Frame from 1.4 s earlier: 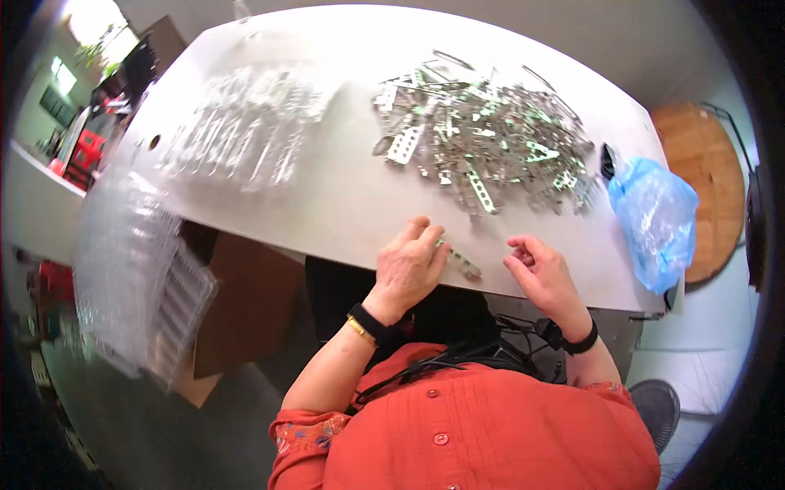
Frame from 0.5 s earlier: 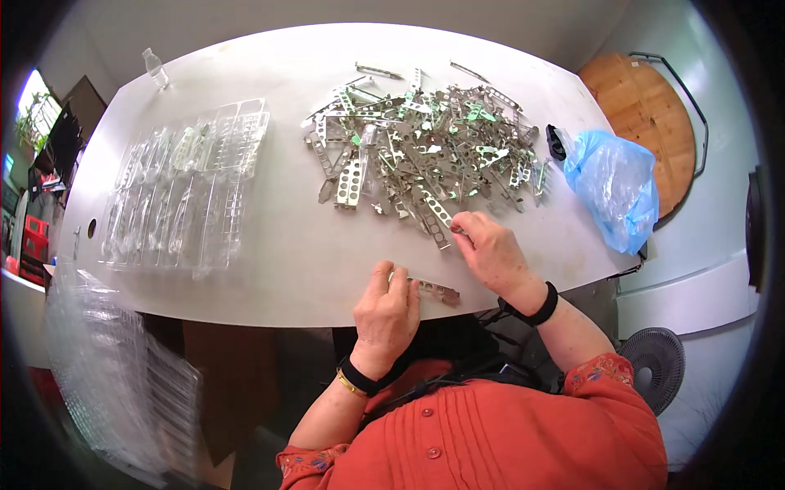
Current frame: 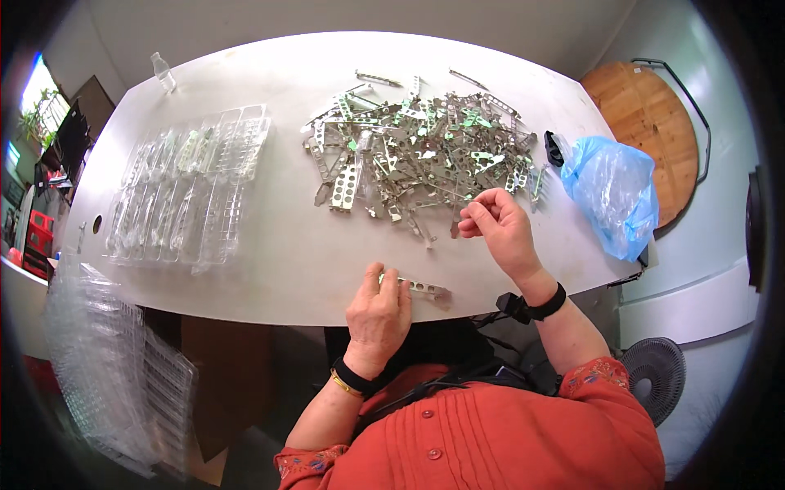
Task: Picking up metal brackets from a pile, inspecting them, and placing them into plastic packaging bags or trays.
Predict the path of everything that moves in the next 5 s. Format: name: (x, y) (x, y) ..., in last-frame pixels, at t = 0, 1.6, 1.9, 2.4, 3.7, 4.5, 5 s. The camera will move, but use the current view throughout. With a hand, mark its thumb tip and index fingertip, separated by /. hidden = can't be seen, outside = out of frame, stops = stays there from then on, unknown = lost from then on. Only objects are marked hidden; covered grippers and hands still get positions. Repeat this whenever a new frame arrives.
perforated metal bracket: (464, 218) (460, 261) (449, 262) (428, 265) (425, 281) (425, 284) (430, 289)
left hand: (402, 285)/(396, 272) (416, 265)/(418, 254) (408, 273)/(408, 257) (386, 276)/(386, 262) (379, 283)/(382, 271) (383, 287)/(383, 271) (393, 289)/(386, 267)
right hand: (474, 204)/(473, 206) (504, 266)/(495, 258) (494, 265)/(485, 255) (476, 264)/(465, 263) (477, 256)/(468, 283) (478, 259)/(469, 286) (477, 265)/(472, 257)

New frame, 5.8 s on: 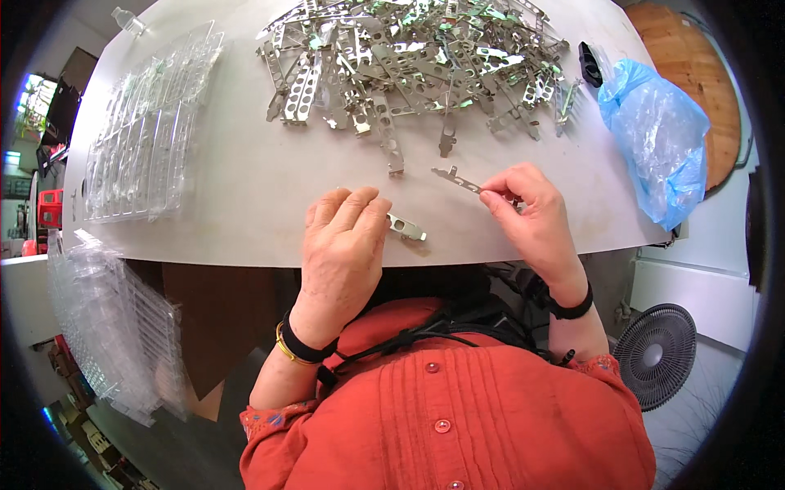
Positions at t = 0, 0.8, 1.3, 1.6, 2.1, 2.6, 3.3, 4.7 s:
perforated metal bracket: (391, 222) (380, 216) (387, 211) (411, 219) (417, 218) (418, 221) (414, 217) (416, 214)
perforated metal bracket: (476, 187) (468, 191) (468, 191) (474, 186) (438, 218) (430, 221) (444, 210) (438, 212)
left hand: (381, 221)/(385, 202) (369, 222)/(378, 203) (371, 216)/(378, 206) (407, 211)/(413, 210) (415, 210)/(417, 208) (411, 210)/(417, 210) (405, 203)/(411, 210) (406, 197)/(413, 202)
right hand: (491, 198)/(492, 194) (484, 200)/(490, 197) (485, 200)/(489, 197) (483, 198)/(487, 197) (450, 221)/(447, 221) (439, 223)/(440, 227) (452, 215)/(452, 217) (445, 213)/(447, 214)

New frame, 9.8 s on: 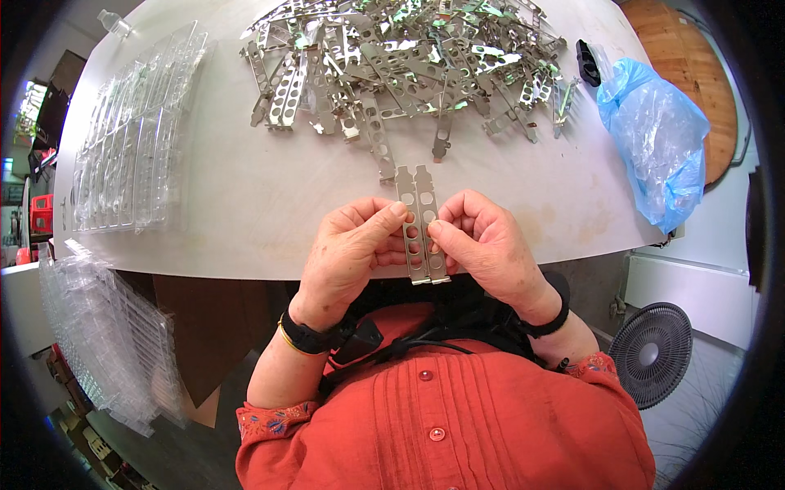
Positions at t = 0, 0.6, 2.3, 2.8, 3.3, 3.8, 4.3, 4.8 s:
perforated metal bracket: (411, 225) (411, 225) (410, 225) (411, 226) (410, 225) (406, 227) (406, 236) (401, 238)
perforated metal bracket: (429, 224) (430, 224) (429, 224) (429, 225) (431, 224) (433, 223) (444, 223) (445, 236)
left hand: (398, 203)/(408, 215) (395, 203)/(408, 214) (394, 204)/(406, 216) (394, 206)/(406, 215) (395, 205)/(406, 215) (391, 204)/(397, 212) (399, 216)/(397, 221) (407, 227)/(406, 218)

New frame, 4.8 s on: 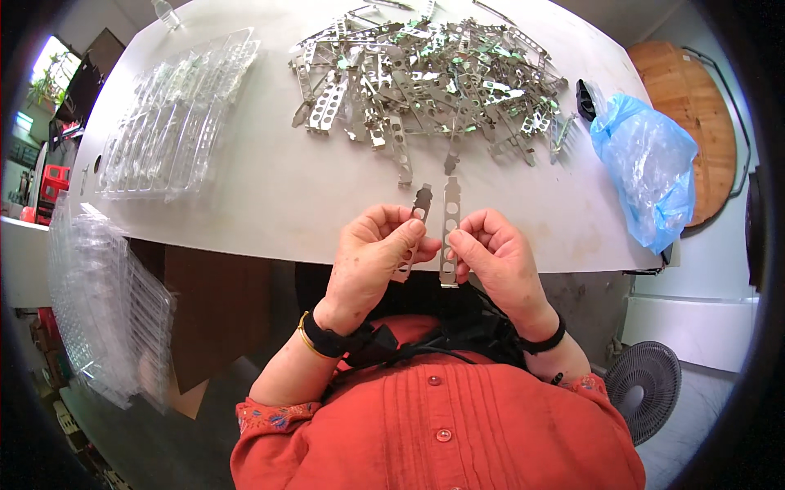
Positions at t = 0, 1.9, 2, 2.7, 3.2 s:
perforated metal bracket: (412, 233) (433, 218) (435, 220) (451, 258) (469, 278)
perforated metal bracket: (450, 233) (437, 215) (439, 217) (455, 256) (470, 271)
left hand: (418, 222)/(418, 218) (430, 222)/(441, 224) (432, 225)/(442, 228) (438, 268)/(450, 261) (442, 295)/(445, 259)
right hand: (455, 234)/(457, 237) (448, 222)/(452, 227) (455, 216)/(458, 221) (470, 259)/(466, 256) (530, 258)/(521, 256)

